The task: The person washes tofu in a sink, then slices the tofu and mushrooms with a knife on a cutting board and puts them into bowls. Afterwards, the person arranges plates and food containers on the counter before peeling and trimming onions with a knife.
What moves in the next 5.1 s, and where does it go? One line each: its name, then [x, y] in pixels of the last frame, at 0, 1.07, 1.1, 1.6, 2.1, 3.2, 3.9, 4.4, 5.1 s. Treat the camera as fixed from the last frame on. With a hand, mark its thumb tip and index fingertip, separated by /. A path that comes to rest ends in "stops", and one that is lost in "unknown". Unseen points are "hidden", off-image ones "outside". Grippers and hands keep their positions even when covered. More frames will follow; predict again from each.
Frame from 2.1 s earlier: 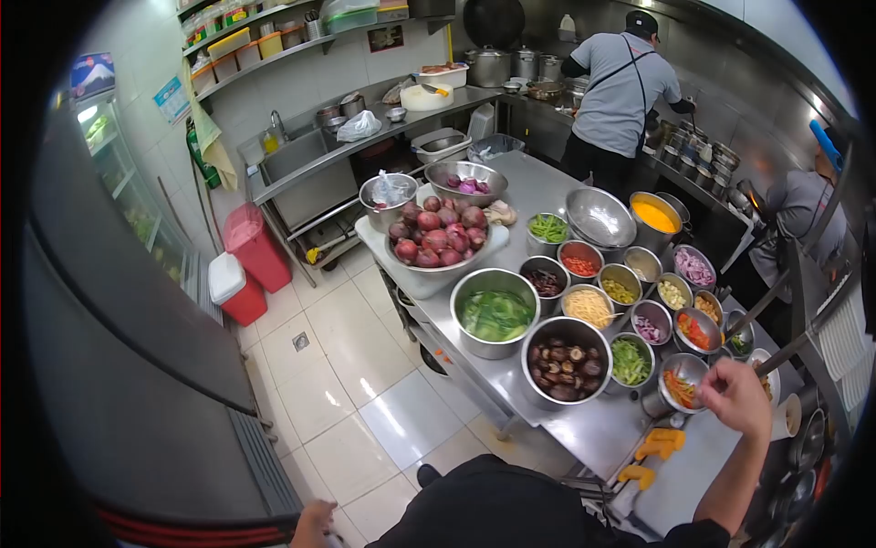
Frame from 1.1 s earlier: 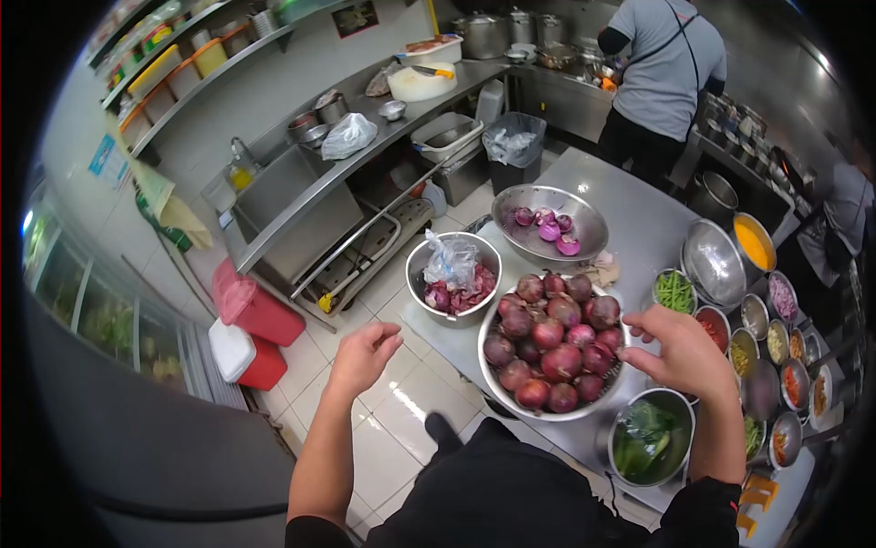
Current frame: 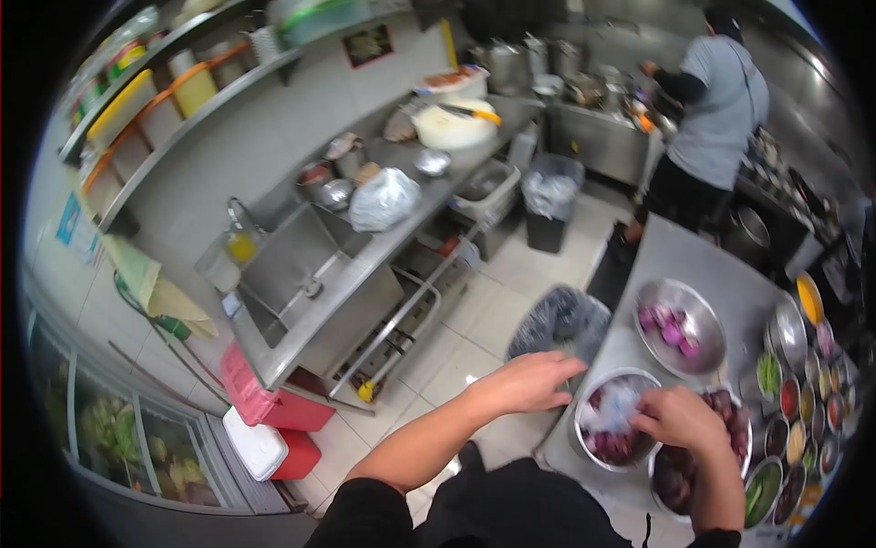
small steel paring knife: hidden hidden hidden hidden hidden [511, 271] [600, 369] [620, 358] [652, 391]
partly peeled red onion: hidden hidden hidden hidden hidden hidden hidden [602, 430] [655, 415]
left hand: [565, 396]/[578, 365] [251, 52]/[250, 55] [251, 47]/[251, 50] [233, 31]/[234, 35] [227, 14]/[229, 17] [456, 290]/[461, 272] [594, 391]/[586, 381] [610, 387]/[601, 377] [628, 400]/[641, 386]
right hand: [634, 425]/[645, 412] [457, 180]/[466, 174] [461, 180]/[469, 175] [472, 194]/[480, 194] [485, 215]/[494, 215] [482, 275]/[487, 280] [593, 442]/[598, 437] [596, 438]/[609, 432] [649, 421]/[663, 400]

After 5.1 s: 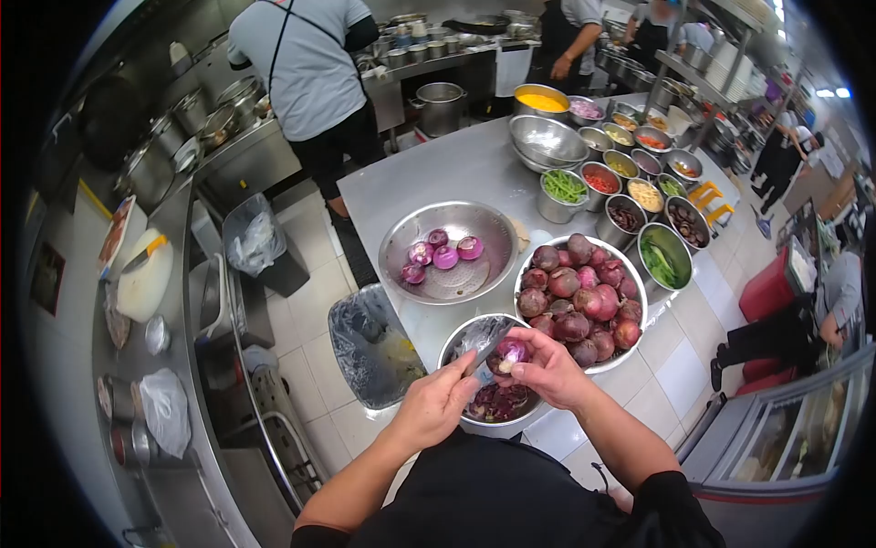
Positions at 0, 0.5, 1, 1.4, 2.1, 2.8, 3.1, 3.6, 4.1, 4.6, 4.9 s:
small steel paring knife: [485, 349] [528, 377] [534, 375] [539, 383] [529, 378] [518, 321] [513, 300] [514, 305] [550, 393] [517, 383] [518, 369]
partly peeled red onion: [511, 356] [521, 370] [537, 378] [544, 386] [540, 386] [724, 323] [647, 384] [683, 367] [551, 376] [519, 395] [520, 403]
left hand: [475, 383]/[471, 354] [512, 399]/[508, 353] [520, 401]/[520, 366] [529, 412]/[523, 378] [515, 406]/[512, 381] [479, 370]/[465, 365] [511, 323]/[497, 323] [516, 329]/[505, 334] [530, 409]/[535, 362] [489, 404]/[503, 376] [491, 387]/[503, 367]
right hand: [513, 369]/[502, 335] [525, 390]/[514, 350] [533, 396]/[519, 365] [542, 407]/[523, 382] [542, 403]/[523, 380] [724, 336]/[726, 304] [645, 388]/[642, 379] [692, 376]/[685, 353] [553, 397]/[549, 349] [510, 415]/[518, 370] [518, 429]/[522, 380]

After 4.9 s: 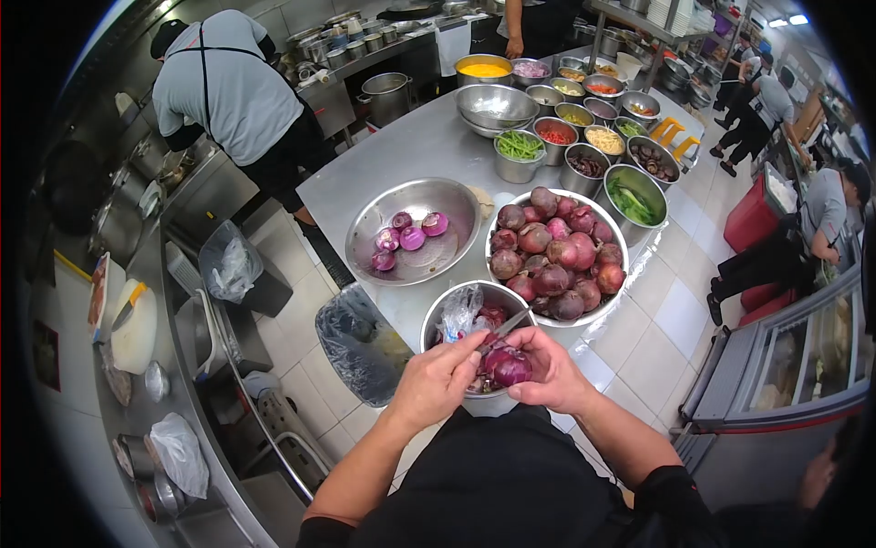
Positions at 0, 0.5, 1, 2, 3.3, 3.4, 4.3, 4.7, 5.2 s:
small steel paring knife: [498, 332] [510, 358] [510, 344] [520, 349] [527, 351] [527, 348] [525, 326] [509, 327] [524, 330]
partly peeled red onion: [508, 367] [508, 353] [516, 349] [525, 359] [527, 338] [528, 338] [533, 338] [526, 341] [524, 343]
left hand: [474, 356]/[483, 332] [492, 376]/[488, 341] [491, 367]/[485, 326] [499, 365]/[507, 335] [512, 374]/[508, 325] [510, 372]/[511, 328] [505, 352]/[510, 320] [492, 353]/[483, 322] [504, 357]/[508, 332]
right hand: [512, 394]/[506, 343] [509, 371]/[507, 328] [520, 361]/[521, 320] [514, 378]/[510, 328] [537, 350]/[530, 323] [537, 351]/[529, 324] [536, 347]/[535, 319] [542, 353]/[530, 313] [541, 346]/[520, 323]

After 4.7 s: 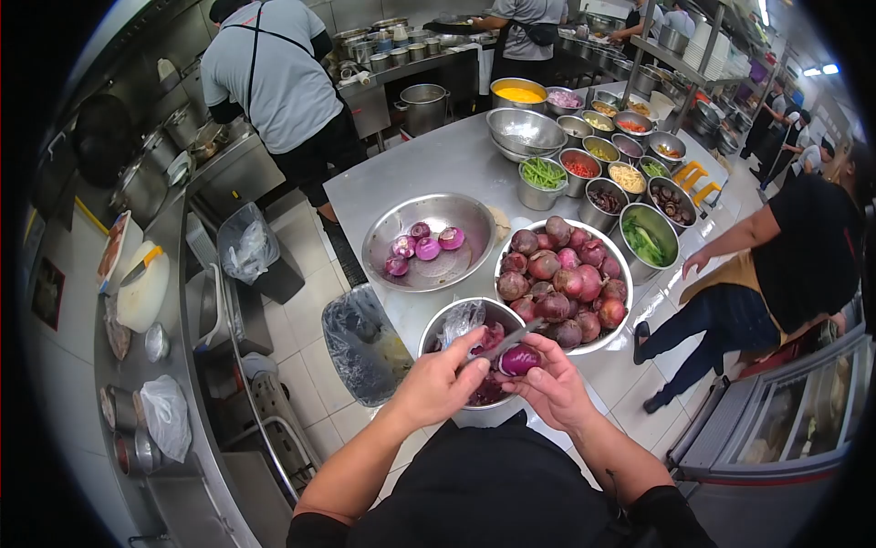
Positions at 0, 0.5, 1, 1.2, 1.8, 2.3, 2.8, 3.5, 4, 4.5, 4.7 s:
small steel paring knife: [504, 344] [518, 350] [488, 343] [517, 367] [520, 353] [506, 344] [518, 351] [522, 357] [514, 351] [497, 340] [512, 356]
left hand: [484, 366]/[481, 336] [494, 372]/[503, 349] [477, 364]/[468, 341] [499, 385]/[490, 346] [493, 385]/[500, 348] [491, 371]/[491, 339] [490, 377]/[500, 351] [498, 380]/[502, 339] [493, 376]/[501, 342] [483, 365]/[487, 338] [495, 379]/[491, 341]

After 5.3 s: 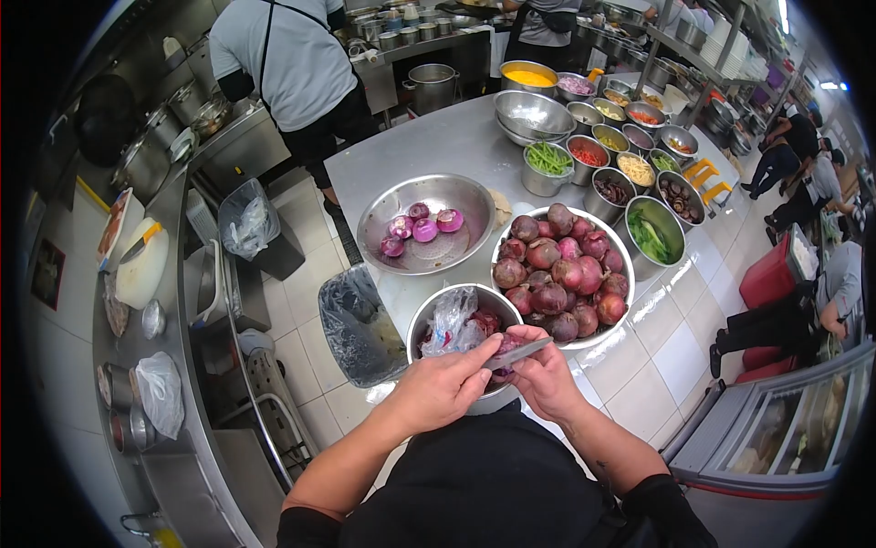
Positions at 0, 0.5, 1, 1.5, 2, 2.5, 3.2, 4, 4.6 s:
small steel paring knife: [511, 356] [504, 352] [505, 355] [508, 361] [511, 362] [508, 349] [505, 343] [479, 320] [478, 329]
left hand: [484, 374]/[497, 339] [479, 368]/[486, 334] [482, 371]/[493, 342] [489, 379]/[491, 337] [485, 381]/[491, 338] [483, 373]/[497, 340] [480, 364]/[490, 343] [462, 348]/[469, 327] [460, 352]/[466, 331]
right hand: [513, 361]/[512, 331] [519, 363]/[521, 328] [509, 373]/[514, 335] [519, 365]/[513, 328] [508, 369]/[508, 331] [502, 367]/[501, 331] [504, 367]/[500, 334] [513, 372]/[509, 335] [508, 385]/[501, 341]

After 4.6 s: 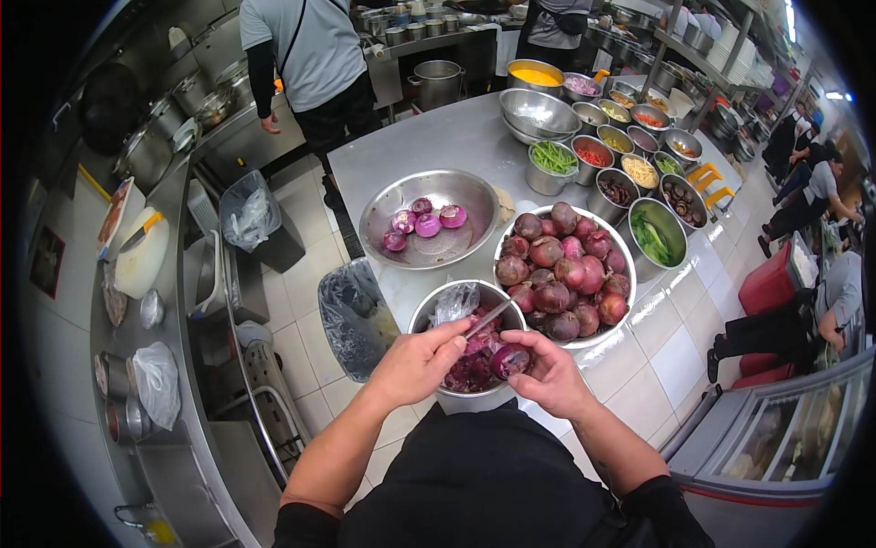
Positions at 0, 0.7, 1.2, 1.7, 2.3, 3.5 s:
small steel paring knife: [480, 325] [490, 332] [512, 352] [518, 365] [516, 366] [470, 345]
partly peeled red onion: [511, 362] [513, 360] [511, 357] [515, 352] [516, 355] [540, 302]
left hand: [462, 347]/[468, 327] [467, 351]/[479, 333] [487, 372]/[498, 341] [492, 386]/[491, 338] [487, 380]/[498, 347] [452, 370]/[447, 339]
right hand: [510, 382]/[503, 338] [513, 382]/[514, 334] [520, 372]/[517, 330] [531, 362]/[522, 327] [538, 367]/[515, 330] [560, 311]/[542, 279]

